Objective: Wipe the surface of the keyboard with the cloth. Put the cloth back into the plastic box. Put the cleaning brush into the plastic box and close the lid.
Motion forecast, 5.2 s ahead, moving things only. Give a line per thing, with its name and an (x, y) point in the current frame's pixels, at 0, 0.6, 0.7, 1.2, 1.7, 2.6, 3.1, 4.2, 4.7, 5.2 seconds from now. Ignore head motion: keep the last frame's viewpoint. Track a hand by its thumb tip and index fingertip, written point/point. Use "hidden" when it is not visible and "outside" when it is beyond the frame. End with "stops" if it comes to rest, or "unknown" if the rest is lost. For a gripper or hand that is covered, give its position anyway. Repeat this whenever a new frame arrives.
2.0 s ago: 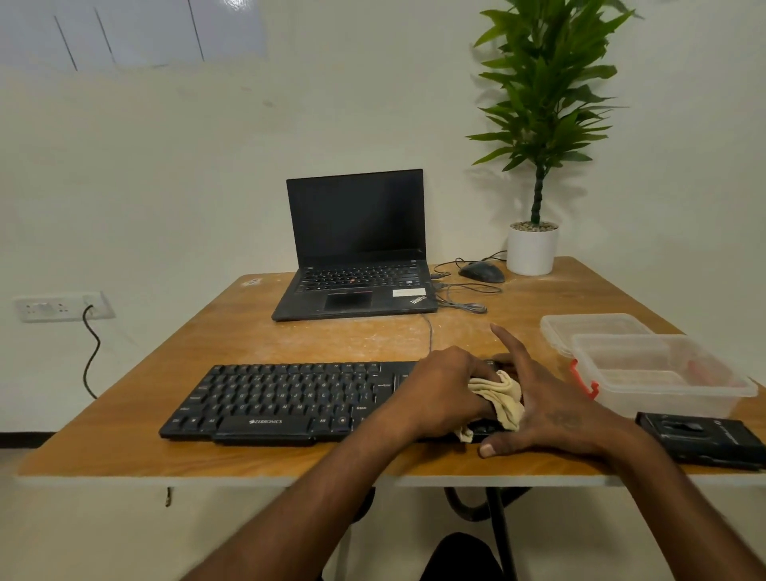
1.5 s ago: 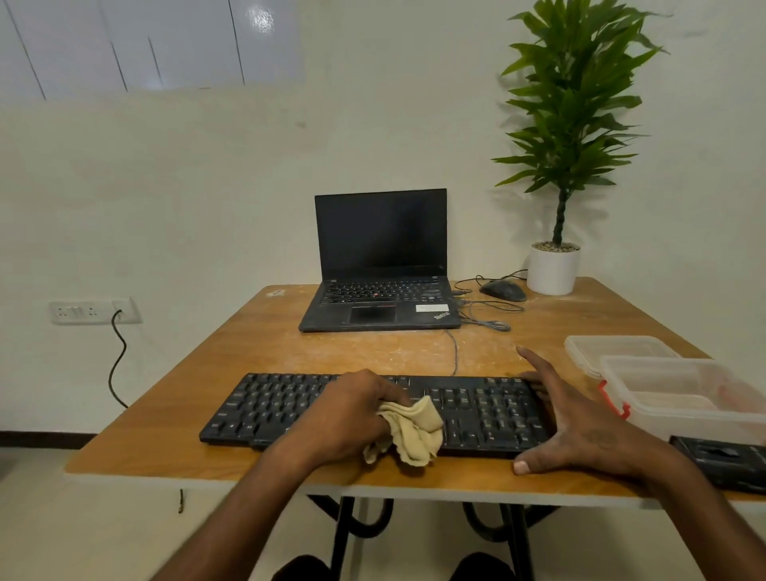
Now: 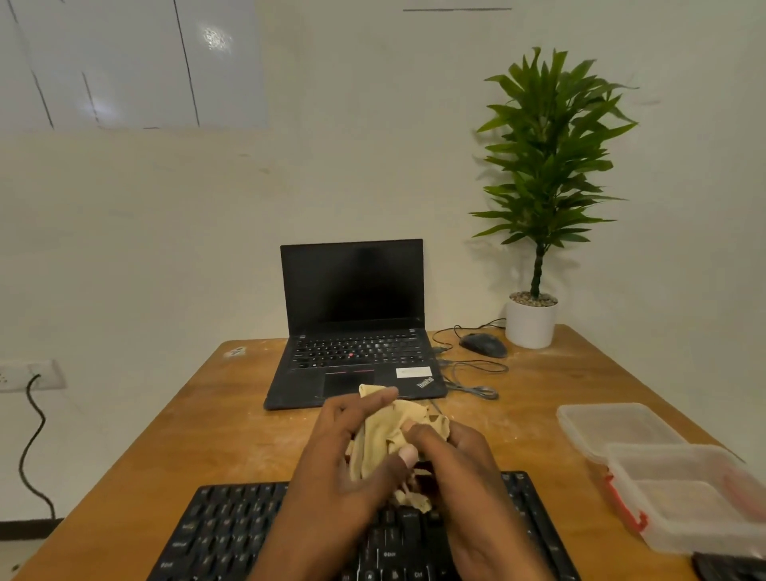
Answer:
yellow cleaning cloth: (395, 438) (463, 429) (509, 429) (762, 460) (740, 479) (760, 484) stops
black cleaning brush case: (733, 568) (733, 568) (733, 568) (733, 568) (733, 568) (733, 568) outside (693, 469) (686, 494) (697, 495)
left hand: (413, 448)/(406, 392) (425, 434)/(420, 381) (461, 437)/(456, 383) (678, 463)/(659, 410) (677, 481)/(660, 443) (697, 485)/(701, 459) outside/(735, 553) (680, 480)/(662, 431) (668, 492)/(650, 467) (590, 400)/(587, 398)
right hand: (405, 426)/(386, 434) (481, 409)/(467, 398) (514, 404)/(501, 391) (739, 427)/(735, 426) (728, 451)/(721, 445) (748, 461)/(762, 448) outside (733, 449)/(724, 434) (701, 481)/(701, 471) (730, 416)/(717, 410)

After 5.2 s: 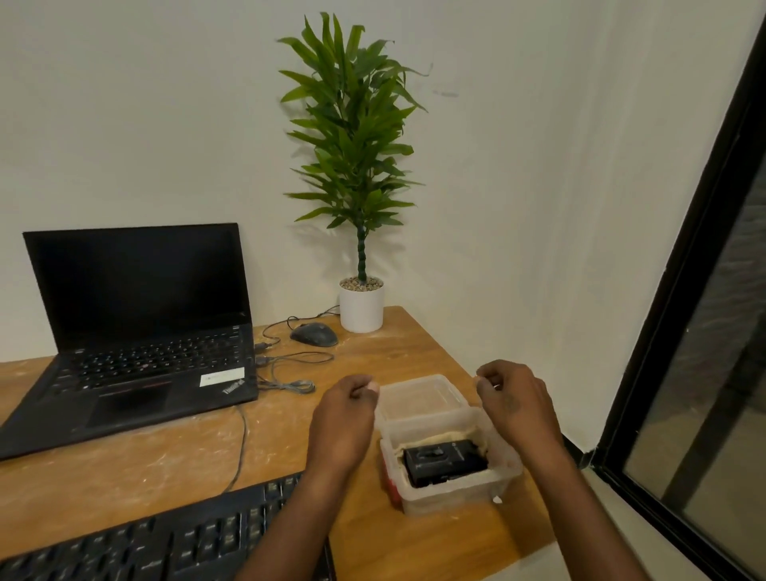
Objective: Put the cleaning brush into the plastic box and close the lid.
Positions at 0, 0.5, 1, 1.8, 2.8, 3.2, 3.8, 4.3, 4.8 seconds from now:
clear plastic box with red latches: (449, 465) (449, 465) (449, 465) (449, 465) (450, 473) (447, 473) (433, 445) (412, 392) (418, 390)
clear plastic lid: (419, 399) (415, 399) (424, 364) (446, 444) (448, 443) (444, 444) (431, 420) (411, 375) (415, 375)
black cleaning brush case: (444, 461) (444, 461) (444, 461) (444, 461) (444, 461) (444, 461) (429, 434) (410, 385) (412, 383)
left hand: (373, 382)/(376, 380) (357, 375)/(357, 391) (372, 364)/(381, 352) (393, 467)/(385, 421) (397, 463)/(375, 415) (400, 453)/(386, 414) (394, 431)/(380, 409) (379, 389)/(364, 367) (346, 377)/(319, 357)
right hand: (483, 378)/(477, 373) (460, 383)/(465, 385) (472, 347)/(480, 337) (510, 435)/(505, 424) (497, 438)/(510, 429) (505, 431)/(508, 419) (489, 411)/(489, 401) (457, 368)/(461, 364) (467, 368)/(481, 368)

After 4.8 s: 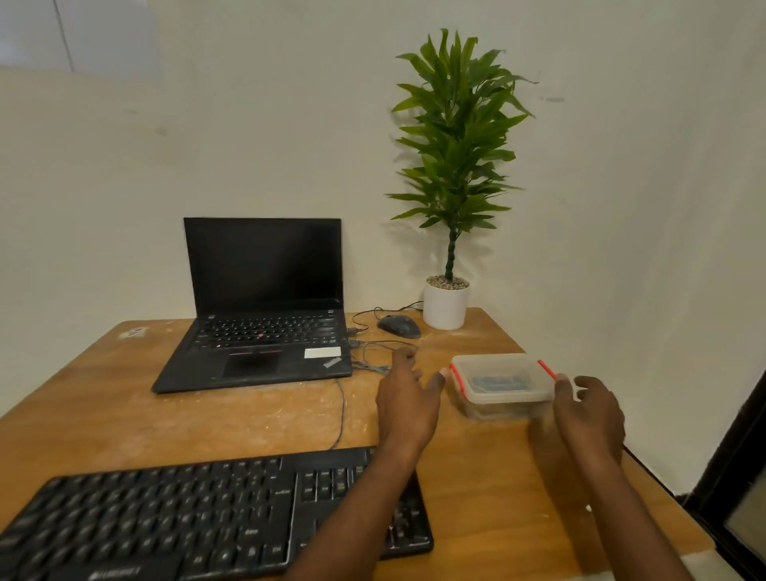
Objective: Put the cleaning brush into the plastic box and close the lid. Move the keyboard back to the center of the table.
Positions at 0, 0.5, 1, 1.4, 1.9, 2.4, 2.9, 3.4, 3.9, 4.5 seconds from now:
black external keyboard: (233, 513) (233, 513) (235, 511) (248, 508) (259, 456) (267, 412) (264, 414) (266, 415) (254, 411) (248, 413)
clear plastic box with red latches: (505, 393) (505, 393) (505, 393) (505, 393) (505, 393) (505, 393) (505, 393) (496, 387) (482, 392) (482, 392)
clear plastic lid: (504, 375) (504, 375) (504, 375) (504, 375) (504, 375) (504, 375) (504, 375) (496, 373) (484, 376) (484, 376)
left hand: (443, 367)/(417, 345) (269, 449)/(247, 417) (160, 518)/(126, 473) (83, 526)/(43, 496) (104, 445)/(77, 434) (154, 412)/(120, 397) (155, 417)/(122, 408) (163, 418)/(124, 407) (201, 431)/(167, 382) (201, 462)/(175, 402)
right hand: (563, 375)/(576, 379) (445, 427)/(454, 417) (357, 473)/(377, 451) (358, 489)/(394, 462) (351, 422)/(383, 409) (344, 393)/(379, 379) (420, 378)/(442, 352) (451, 390)/(465, 358) (306, 413)/(332, 375) (280, 447)/(308, 398)

